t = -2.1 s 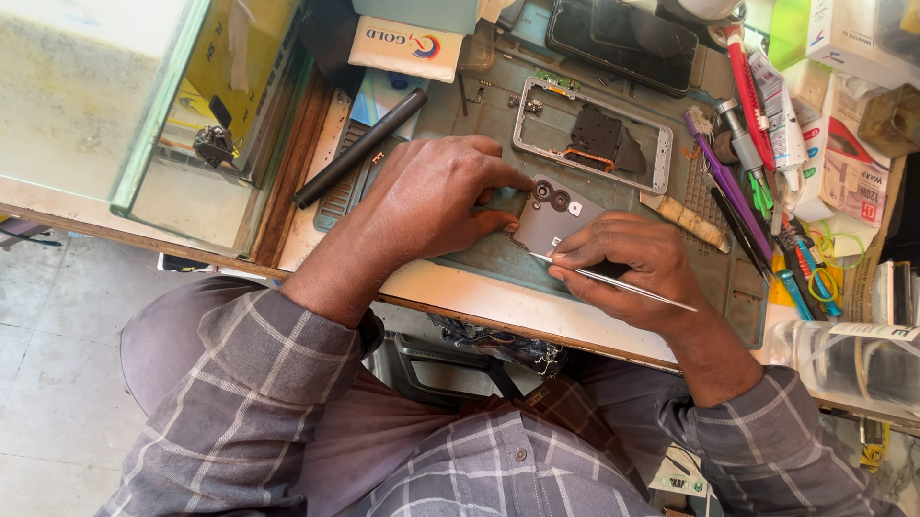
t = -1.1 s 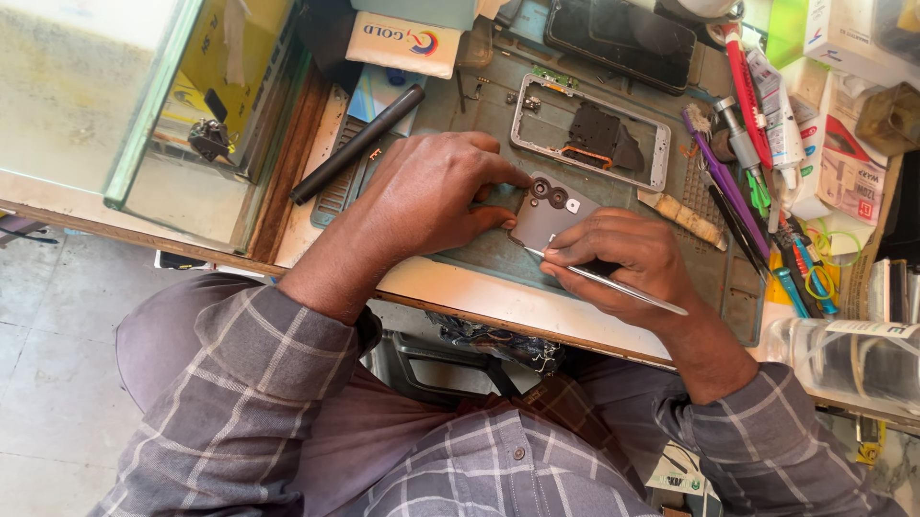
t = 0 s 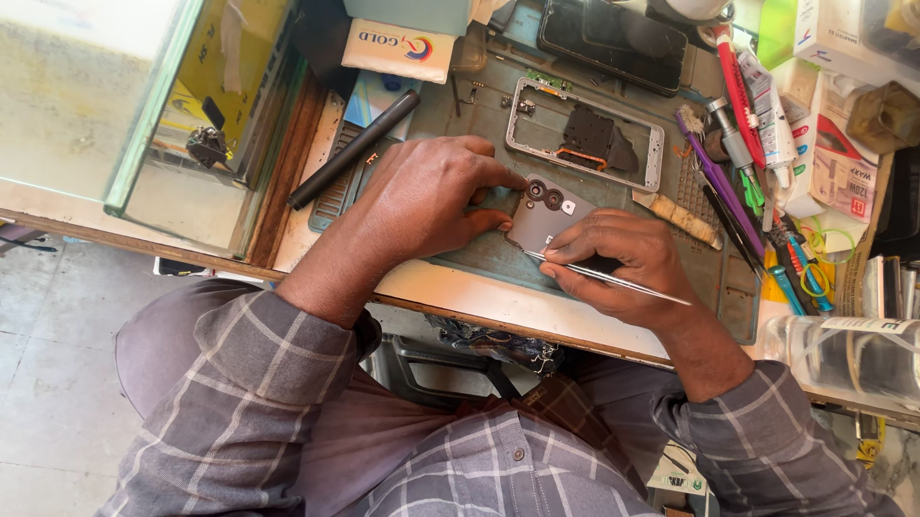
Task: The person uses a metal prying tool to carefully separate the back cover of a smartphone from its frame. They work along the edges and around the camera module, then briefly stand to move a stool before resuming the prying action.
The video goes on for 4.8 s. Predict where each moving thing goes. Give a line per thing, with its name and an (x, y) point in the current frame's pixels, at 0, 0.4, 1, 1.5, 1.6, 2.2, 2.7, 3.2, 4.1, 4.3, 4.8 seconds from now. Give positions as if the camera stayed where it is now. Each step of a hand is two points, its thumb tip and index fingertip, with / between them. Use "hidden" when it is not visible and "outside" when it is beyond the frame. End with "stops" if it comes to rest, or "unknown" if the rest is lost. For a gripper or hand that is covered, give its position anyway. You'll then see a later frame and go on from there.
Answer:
metal tweezers: (608, 279) (604, 276) (603, 280) (603, 279) (605, 279) (600, 282) (616, 265) (614, 262) (585, 296) (583, 295) (598, 282)
right hand: (549, 273)/(559, 262) (549, 275)/(557, 260) (544, 274)/(554, 265) (544, 275)/(554, 264) (546, 274)/(557, 263) (538, 273)/(552, 264) (547, 267)/(555, 244) (558, 267)/(557, 247) (536, 272)/(544, 269) (537, 271)/(543, 267) (542, 265)/(548, 254)

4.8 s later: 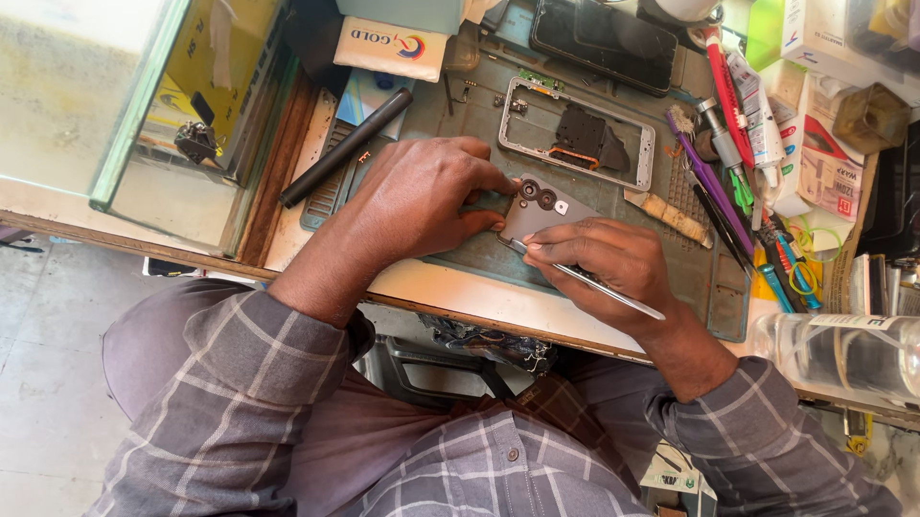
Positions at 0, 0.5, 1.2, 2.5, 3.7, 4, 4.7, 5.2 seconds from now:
metal tweezers: (589, 281) (603, 275) (617, 271) (611, 270) (634, 259) (623, 272) (658, 238) (622, 261)
left hand: (495, 225)/(510, 188) (501, 226)/(510, 204) (504, 229)/(509, 224) (473, 172)/(474, 170) (522, 249)/(525, 224) (524, 260)/(527, 241) (534, 385)/(496, 347) (494, 241)/(503, 233)
right hand: (533, 265)/(539, 253) (542, 258)/(551, 247) (547, 253)/(559, 243) (543, 255)/(552, 243) (568, 269)/(579, 238) (548, 283)/(560, 251) (603, 238)/(607, 226) (557, 255)/(563, 229)

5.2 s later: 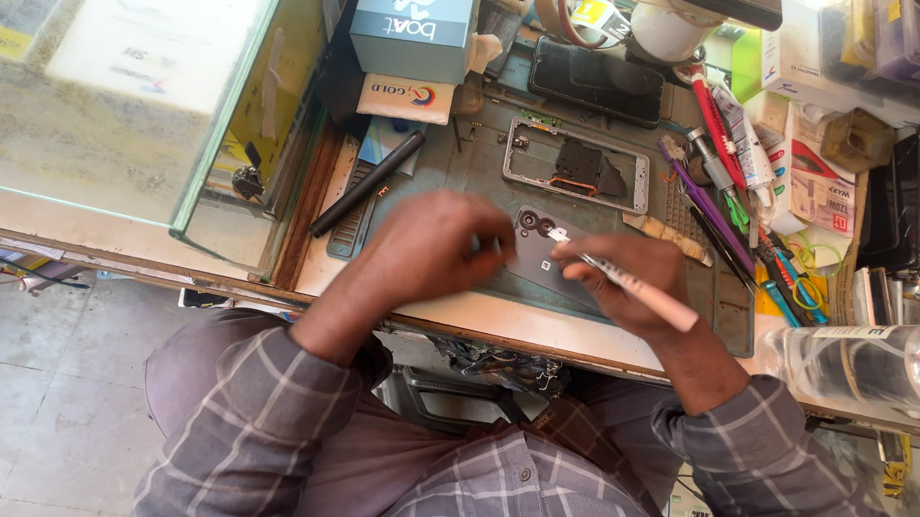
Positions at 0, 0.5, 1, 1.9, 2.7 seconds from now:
metal tweezers: (622, 279) (582, 302) (585, 293) (612, 281) (627, 264)
grey phone back cover: (579, 269) (569, 259) (570, 250) (608, 213) (583, 216)
left hand: (503, 263)/(510, 256) (502, 233)/(508, 199) (516, 246)/(498, 213) (532, 243)/(530, 206) (511, 250)/(506, 213)
right hand: (562, 275)/(567, 251) (542, 296)/(542, 281) (542, 299)/(547, 269) (586, 254)/(578, 246) (597, 241)/(600, 239)

